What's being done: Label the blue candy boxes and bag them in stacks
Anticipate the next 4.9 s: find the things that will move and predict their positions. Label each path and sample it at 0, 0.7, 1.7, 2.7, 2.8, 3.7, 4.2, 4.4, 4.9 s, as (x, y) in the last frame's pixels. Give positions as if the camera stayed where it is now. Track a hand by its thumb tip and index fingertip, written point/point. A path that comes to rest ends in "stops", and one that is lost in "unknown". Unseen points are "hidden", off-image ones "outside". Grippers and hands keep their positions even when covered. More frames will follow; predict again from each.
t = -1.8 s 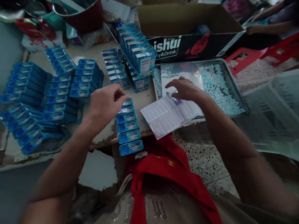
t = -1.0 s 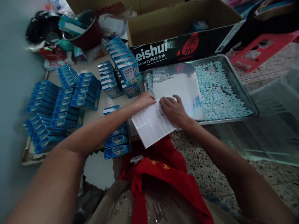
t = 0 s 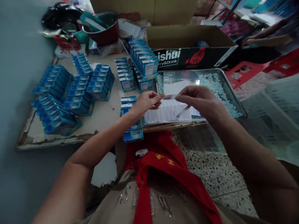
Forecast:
small silver label strip: (170, 97) (124, 113) (128, 113) stops
small silver label strip: (181, 113) (140, 124) (139, 115) (123, 111) (123, 115) (126, 121) (128, 120) stops
left hand: (168, 91)/(160, 100) (122, 111)/(117, 115) (121, 114)/(121, 116) (120, 111)/(118, 115) (120, 114)/(117, 117) (123, 121)/(119, 126) (118, 102)/(113, 105) (162, 96)/(160, 90) (177, 92)/(176, 92)
right hand: (173, 98)/(179, 101) (130, 112)/(137, 116) (126, 95)/(137, 104) (123, 110)/(132, 104) (124, 112)/(133, 107) (132, 119)/(132, 115) (153, 108)/(156, 105) (180, 104)/(188, 96) (183, 98)/(184, 88)

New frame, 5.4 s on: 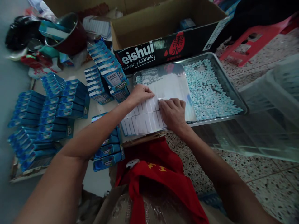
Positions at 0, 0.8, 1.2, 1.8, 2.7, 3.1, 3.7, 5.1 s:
display pack of six blue candy boxes: (107, 144) (107, 144) (107, 144) (107, 144) (107, 144) (107, 144) (107, 144) (83, 83)
small silver label strip: (102, 138) (102, 138) (102, 138) (102, 138) (102, 138) (102, 138) (102, 138) (70, 80)
small silver label strip: (101, 147) (101, 147) (101, 147) (101, 147) (101, 147) (101, 147) (101, 147) (72, 86)
small silver label strip: (160, 100) (138, 125) (119, 140) (95, 162) (95, 165) (95, 165) (95, 165) (73, 90)
small silver label strip: hidden hidden (135, 157) (117, 172) (104, 173) (90, 177) (99, 172) (76, 93)
left hand: (154, 96)/(153, 98) (128, 114)/(138, 125) (116, 137)/(115, 141) (88, 165)/(91, 168) (95, 186)/(97, 167) (85, 183)/(88, 183) (94, 173)/(94, 177) (83, 118)/(73, 117)
right hand: (162, 107)/(158, 103) (145, 125)/(155, 127) (126, 138)/(134, 141) (105, 156)/(110, 158) (85, 151)/(104, 152) (81, 173)/(100, 158) (104, 166)/(108, 164) (74, 94)/(70, 76)

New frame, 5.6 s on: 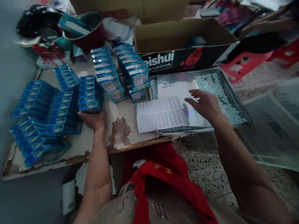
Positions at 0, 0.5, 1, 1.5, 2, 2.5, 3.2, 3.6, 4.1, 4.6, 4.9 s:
display pack of six blue candy boxes: (90, 94) (107, 125) stops
shiny sheet of label stickers: (162, 114) (158, 118) (176, 94) (169, 126) (171, 118) (169, 128) (180, 140) (177, 139) (177, 138) (176, 135) (176, 136)
left hand: (118, 109)/(106, 107) (124, 152)/(100, 145) (141, 98)/(141, 101) (159, 117)/(153, 115) (159, 115)/(152, 106) (177, 110)/(177, 113) (187, 125)/(187, 128) (184, 124)/(173, 133) (168, 129)/(168, 126) (163, 124)/(165, 116) (161, 124)/(160, 121)
right hand: (185, 99)/(187, 93) (177, 103)/(181, 101) (215, 104)/(211, 101) (203, 138)/(198, 130) (192, 103)/(191, 92) (191, 115)/(188, 106) (195, 122)/(195, 124) (188, 119)/(182, 117) (183, 118)/(182, 123) (175, 116)/(173, 121) (169, 120)/(169, 123)

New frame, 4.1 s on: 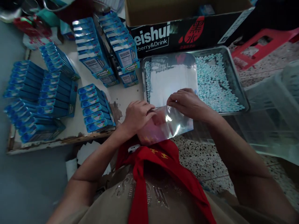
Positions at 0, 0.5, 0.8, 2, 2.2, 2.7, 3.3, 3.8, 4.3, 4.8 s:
shiny sheet of label stickers: (165, 123) (165, 120) (164, 121) (171, 116) (179, 104) (180, 105) (181, 105) (176, 106) (168, 113) (168, 113)
small silver label strip: hidden hidden hidden hidden hidden hidden hidden (140, 107) (70, 106) (76, 100)
small silver label strip: hidden hidden hidden hidden hidden hidden hidden hidden (95, 117) (88, 108)
left hand: (155, 113)/(155, 110) (150, 109)/(153, 101) (148, 108)/(148, 106) (143, 103)/(144, 105) (147, 86)/(143, 92) (141, 84)/(142, 85) (140, 88)/(141, 88) (134, 91)/(137, 90) (40, 108)/(78, 110) (71, 100)/(72, 105)
right hand: (170, 102)/(170, 108) (163, 101)/(161, 106) (156, 104)/(156, 108) (158, 101)/(157, 105) (159, 86)/(159, 89) (151, 77)/(149, 77) (144, 92)/(138, 88) (143, 104)/(148, 110) (65, 100)/(79, 101) (72, 96)/(84, 100)

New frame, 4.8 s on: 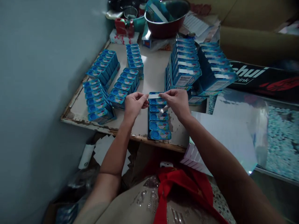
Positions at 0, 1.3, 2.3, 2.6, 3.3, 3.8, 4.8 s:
shiny sheet of label stickers: (219, 143) (219, 143) (219, 143) (219, 143) (213, 141) (216, 138) (211, 138)
small silver label strip: (164, 110) (162, 106) (154, 101) (155, 99) stops
left hand: (148, 94)/(147, 99) (160, 108)/(156, 110) (151, 100)/(146, 105) (147, 104)/(142, 106) (194, 111)/(192, 113) (201, 107)/(199, 111) (198, 107)/(195, 112)
right hand: (158, 93)/(162, 100) (162, 82)/(165, 88) (160, 100)/(165, 96) (174, 101)/(175, 101) (213, 117)/(209, 113) (208, 114)/(198, 107) (204, 117)/(198, 109)

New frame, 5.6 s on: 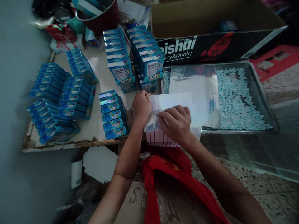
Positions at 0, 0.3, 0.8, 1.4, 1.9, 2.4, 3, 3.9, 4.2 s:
shiny sheet of label stickers: (172, 118) (171, 122) (163, 126) stops
small silver label strip: (156, 114) (160, 120) (138, 117) (104, 114) (107, 113) stops
small silver label strip: hidden hidden (157, 136) (121, 123) (122, 122) (116, 121) (107, 119) (109, 121) (113, 117)
left hand: (148, 94)/(149, 97) (149, 92)/(150, 93) (136, 117)/(135, 118) (100, 113)/(100, 115) (105, 114)/(101, 112) (98, 120)/(99, 119) (101, 127)/(101, 131) (104, 125)/(101, 129) (108, 118)/(105, 125)
right hand: (161, 116)/(158, 119) (167, 118)/(168, 120) (143, 114)/(149, 117) (111, 110)/(115, 113) (112, 111)/(117, 112) unknown

